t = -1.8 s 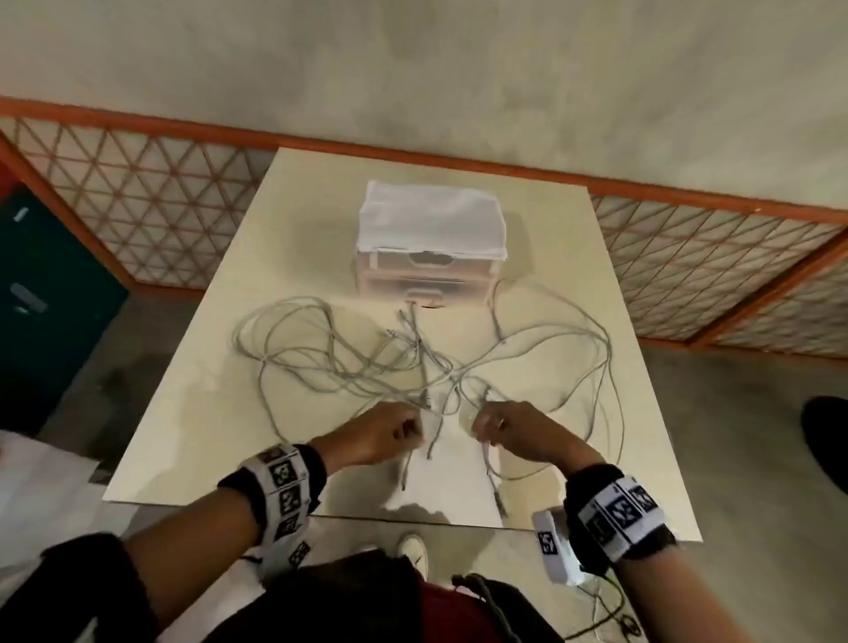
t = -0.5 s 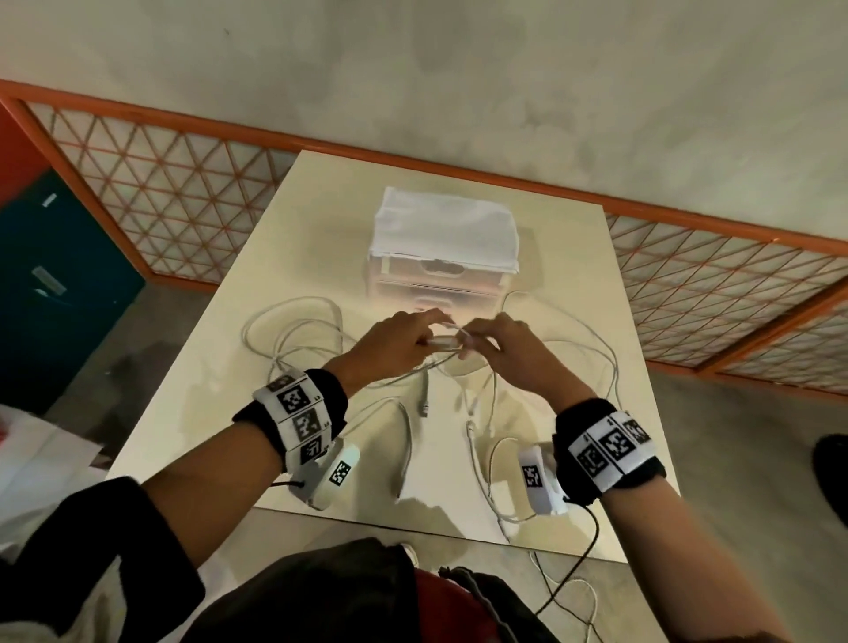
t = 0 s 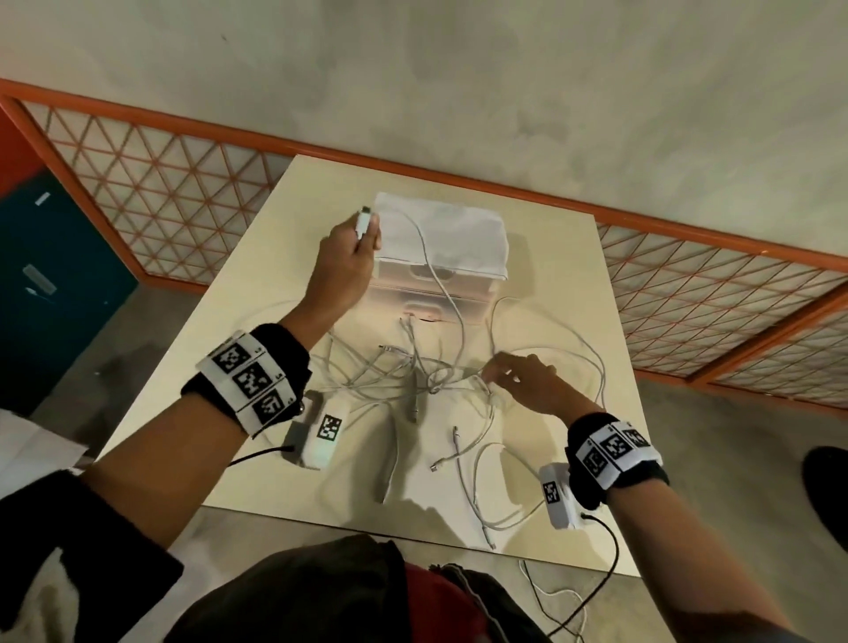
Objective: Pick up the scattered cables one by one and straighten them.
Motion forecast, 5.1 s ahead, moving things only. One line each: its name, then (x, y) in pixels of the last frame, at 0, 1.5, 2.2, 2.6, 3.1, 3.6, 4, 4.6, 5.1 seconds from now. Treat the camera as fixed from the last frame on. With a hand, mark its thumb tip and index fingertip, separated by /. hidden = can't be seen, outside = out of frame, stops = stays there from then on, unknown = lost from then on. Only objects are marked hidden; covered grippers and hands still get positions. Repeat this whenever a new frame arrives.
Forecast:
bunch of white cables: (437, 278) (447, 255) (418, 351) (407, 374) (422, 330) (422, 307) (431, 324) (443, 296) (435, 344)
left hand: (373, 213)/(379, 247) (327, 274)/(328, 266) (373, 335)/(358, 341) (380, 353)/(362, 362) (431, 306)/(428, 324) (438, 239)/(441, 267) (447, 287)/(419, 296) (381, 283)/(353, 288) (470, 337)/(466, 331)
right hand: (491, 376)/(484, 378) (506, 331)/(499, 352) (476, 378)/(462, 377) (445, 445)/(435, 442) (435, 326)/(446, 307) (409, 340)/(415, 357) (448, 346)/(456, 346) (520, 296)/(532, 336) (460, 296)/(470, 323)

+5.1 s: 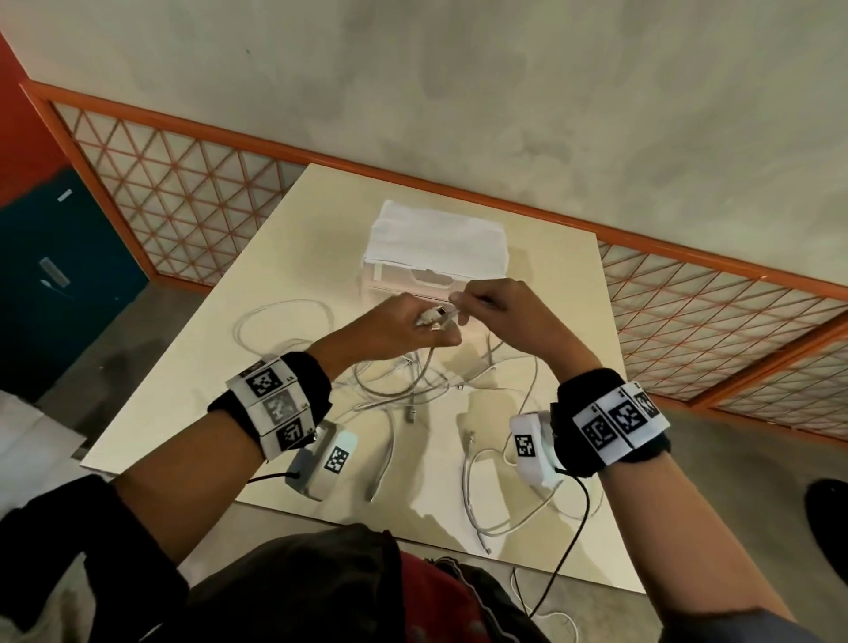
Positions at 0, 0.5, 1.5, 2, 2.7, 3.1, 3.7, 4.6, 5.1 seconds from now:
bunch of white cables: (431, 342) (429, 248) (432, 342) (451, 257) (426, 302) (421, 310) (422, 359) (419, 351) (390, 350)
left hand: (464, 336)/(461, 330) (359, 225)/(358, 252) (444, 313)/(434, 328) (407, 245)/(396, 257) (338, 272)/(323, 273) (360, 293)/(345, 293) (395, 332)/(376, 328) (438, 296)/(455, 318) (438, 256)/(394, 271)
right hand: (457, 296)/(465, 323) (514, 316)/(529, 344) (458, 283)/(473, 316) (488, 344)/(481, 372) (519, 344)/(529, 376) (512, 372)/(539, 397) (454, 447)/(449, 438) (414, 352)/(436, 314) (429, 382)/(460, 406)

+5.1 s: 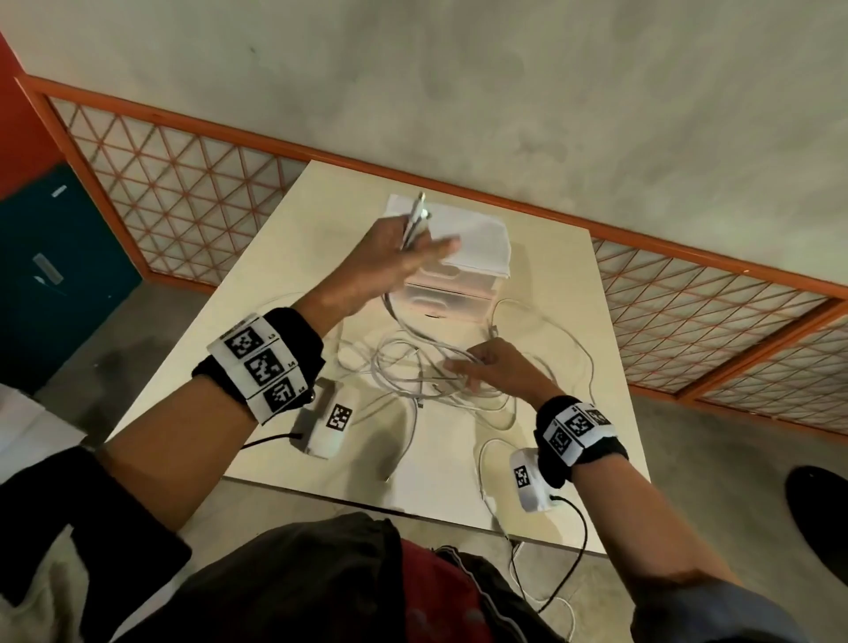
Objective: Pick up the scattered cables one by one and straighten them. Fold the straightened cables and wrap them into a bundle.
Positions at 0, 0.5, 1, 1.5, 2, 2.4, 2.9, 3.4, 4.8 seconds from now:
bunch of white cables: (411, 331) (463, 288) (452, 260) (443, 350) (439, 247) (438, 264) (437, 340) (446, 330) (336, 252)
left hand: (461, 240)/(421, 254) (434, 275)/(421, 288) (389, 235)/(387, 252) (460, 327)/(461, 304) (366, 205)/(376, 234) (393, 255)/(357, 231) (403, 289)/(408, 279) (464, 282)/(470, 292) (291, 190)/(300, 220)
right hand: (444, 364)/(473, 387) (462, 311)/(492, 345) (505, 282)/(519, 331) (465, 293)/(476, 324) (510, 298)/(520, 342) (514, 273)/(527, 307) (513, 295)/(530, 313) (470, 276)/(476, 310) (415, 371)/(406, 357)

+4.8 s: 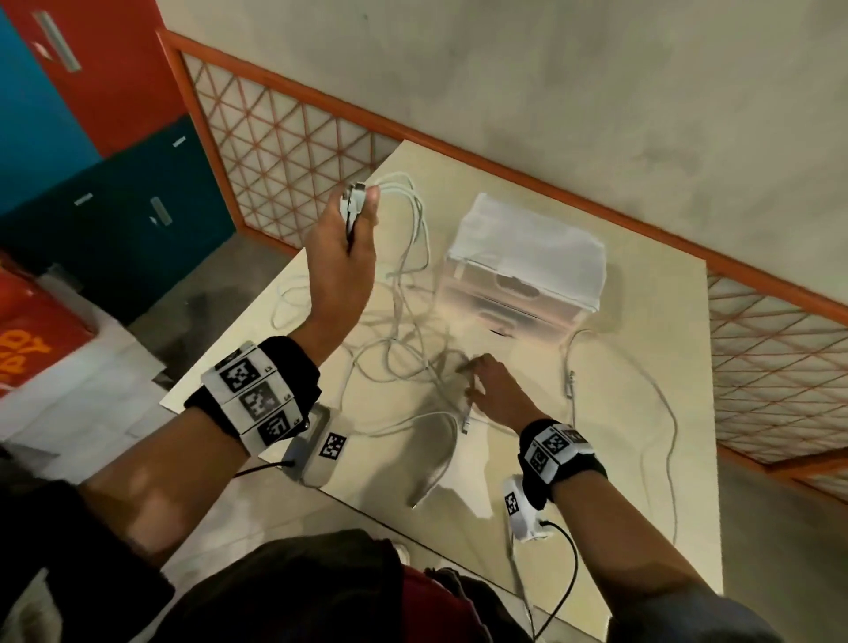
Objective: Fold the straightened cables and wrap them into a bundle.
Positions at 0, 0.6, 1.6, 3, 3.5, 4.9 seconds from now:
bunch of white cables: (404, 265) (440, 269) (508, 342) (555, 301) (500, 338) (535, 337)
left hand: (368, 190)/(373, 224) (424, 206)/(418, 237) (555, 286)/(548, 320) (513, 272)/(489, 275) (502, 313)/(500, 288) (574, 292)/(564, 323)
right hand: (467, 393)/(461, 375) (519, 330)/(522, 322) (553, 274)/(568, 269) (562, 347)/(578, 380) (581, 307)/(577, 340) (592, 266)/(577, 318)

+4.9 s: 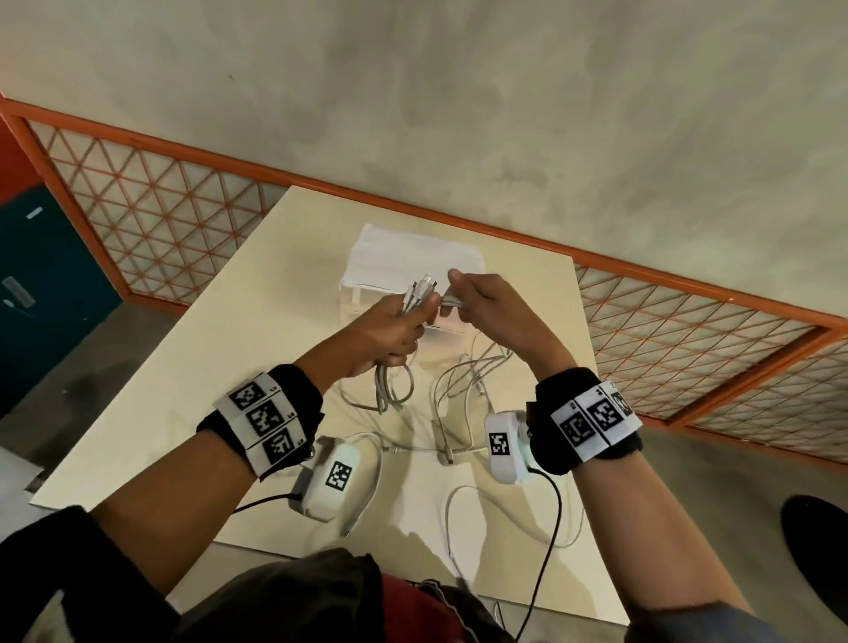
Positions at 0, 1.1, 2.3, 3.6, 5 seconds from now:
bunch of white cables: (417, 338) (408, 342) (353, 354) (401, 347) (397, 290)
left hand: (440, 292)/(437, 320) (430, 314)/(432, 335) (361, 333)/(344, 339) (420, 276)/(413, 311) (362, 272)/(351, 290)
right hand: (450, 268)/(449, 314) (441, 295)/(462, 336) (381, 490)/(373, 477) (377, 387)/(388, 335) (413, 377)/(430, 400)

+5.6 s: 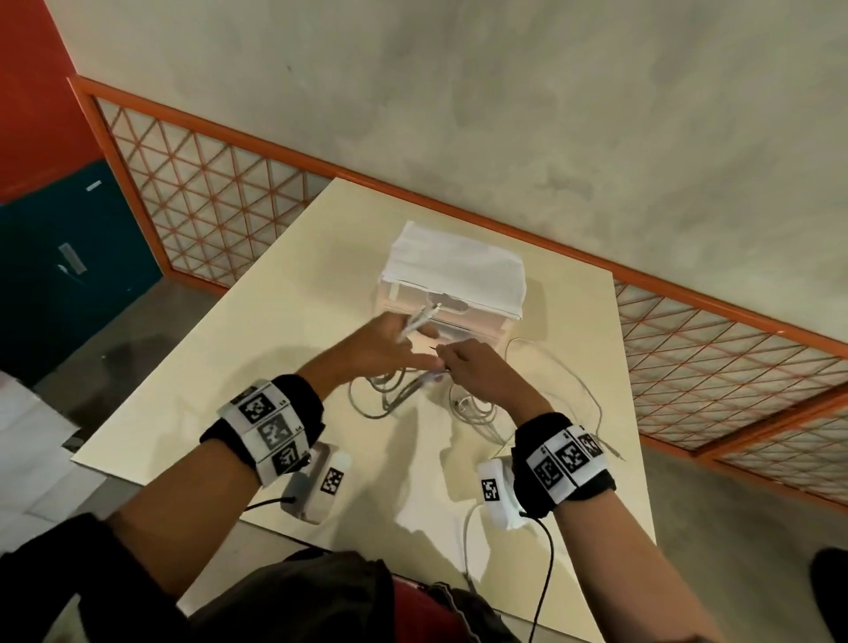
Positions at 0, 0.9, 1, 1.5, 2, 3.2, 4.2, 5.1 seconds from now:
bunch of white cables: (413, 371) (429, 304) (429, 312) (409, 375) (431, 287) (439, 353) (415, 351) (462, 386)
white cable: (578, 379) (578, 379) (578, 379) (578, 379) (578, 379) (578, 379) (578, 379) (599, 386)
left hand: (439, 360)/(437, 343) (386, 283)/(373, 296) (373, 296)/(356, 309) (445, 344)/(439, 375) (419, 261)/(403, 293) (455, 336)/(449, 357) (439, 315)/(424, 324) (487, 384)/(471, 354)
right hand: (438, 344)/(448, 380) (500, 326)/(519, 371) (498, 322)/(523, 362) (447, 308)/(454, 355) (504, 325)/(510, 389) (446, 349)/(475, 375) (487, 438)/(495, 446) (532, 397)/(530, 400)

